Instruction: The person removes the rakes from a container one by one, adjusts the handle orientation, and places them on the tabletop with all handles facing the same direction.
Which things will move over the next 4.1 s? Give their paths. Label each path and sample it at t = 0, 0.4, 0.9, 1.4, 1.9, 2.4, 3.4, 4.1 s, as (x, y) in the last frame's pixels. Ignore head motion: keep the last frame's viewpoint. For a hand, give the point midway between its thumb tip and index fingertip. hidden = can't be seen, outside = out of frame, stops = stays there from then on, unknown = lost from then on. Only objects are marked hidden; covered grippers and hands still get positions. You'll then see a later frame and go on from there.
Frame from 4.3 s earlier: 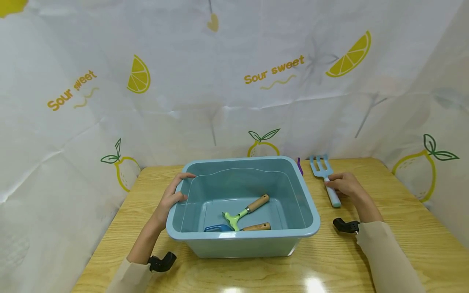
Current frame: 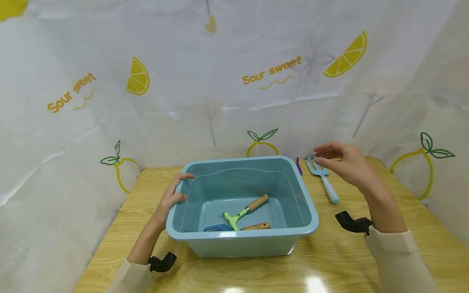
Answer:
right hand: (322, 156) (300, 161) (279, 171) (259, 181) (247, 186) (239, 201) (246, 208) (251, 216)

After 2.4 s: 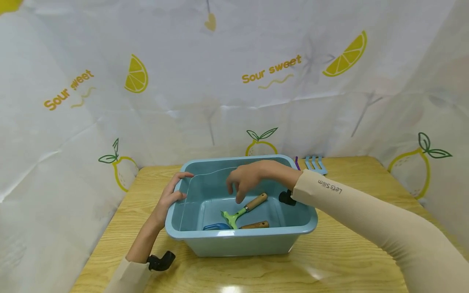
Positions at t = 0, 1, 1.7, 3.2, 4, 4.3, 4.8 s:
green rake with wooden handle: (244, 210) (244, 210) (243, 211) (243, 209) (238, 201) (237, 198) (234, 193)
right hand: (238, 200) (245, 207) (250, 215) (252, 211) (243, 203) (241, 201) (239, 196)

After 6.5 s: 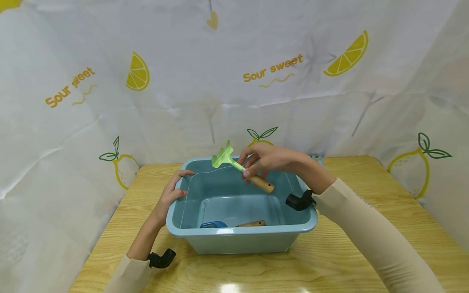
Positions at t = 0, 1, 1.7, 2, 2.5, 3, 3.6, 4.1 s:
green rake with wooden handle: (243, 169) (257, 155) (276, 147) (287, 146) (303, 148) (313, 151) (323, 156) (329, 160)
right hand: (247, 172) (260, 157) (280, 149) (292, 147) (306, 148) (317, 150) (329, 154) (334, 158)

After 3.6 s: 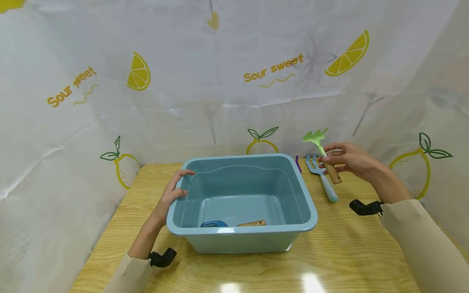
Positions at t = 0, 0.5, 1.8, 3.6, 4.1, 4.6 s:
green rake with wooden handle: (324, 155) (330, 160) (346, 171) hidden hidden (343, 175)
right hand: (329, 154) (334, 158) (350, 168) unknown

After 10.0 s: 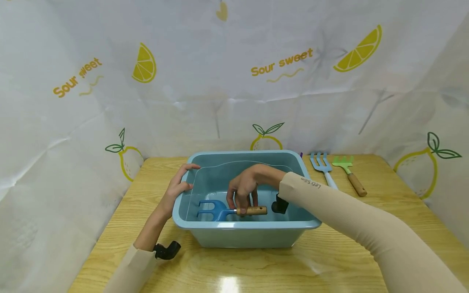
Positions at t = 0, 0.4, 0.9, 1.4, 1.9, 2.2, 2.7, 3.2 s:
blue three-prong rake with wooden handle: (234, 212) (235, 208) (236, 199) (236, 189) (240, 174) (253, 154) (294, 133) (333, 145)
right hand: (244, 213) (245, 209) (245, 202) (245, 196) (247, 180) (259, 161) (299, 138) (339, 148)

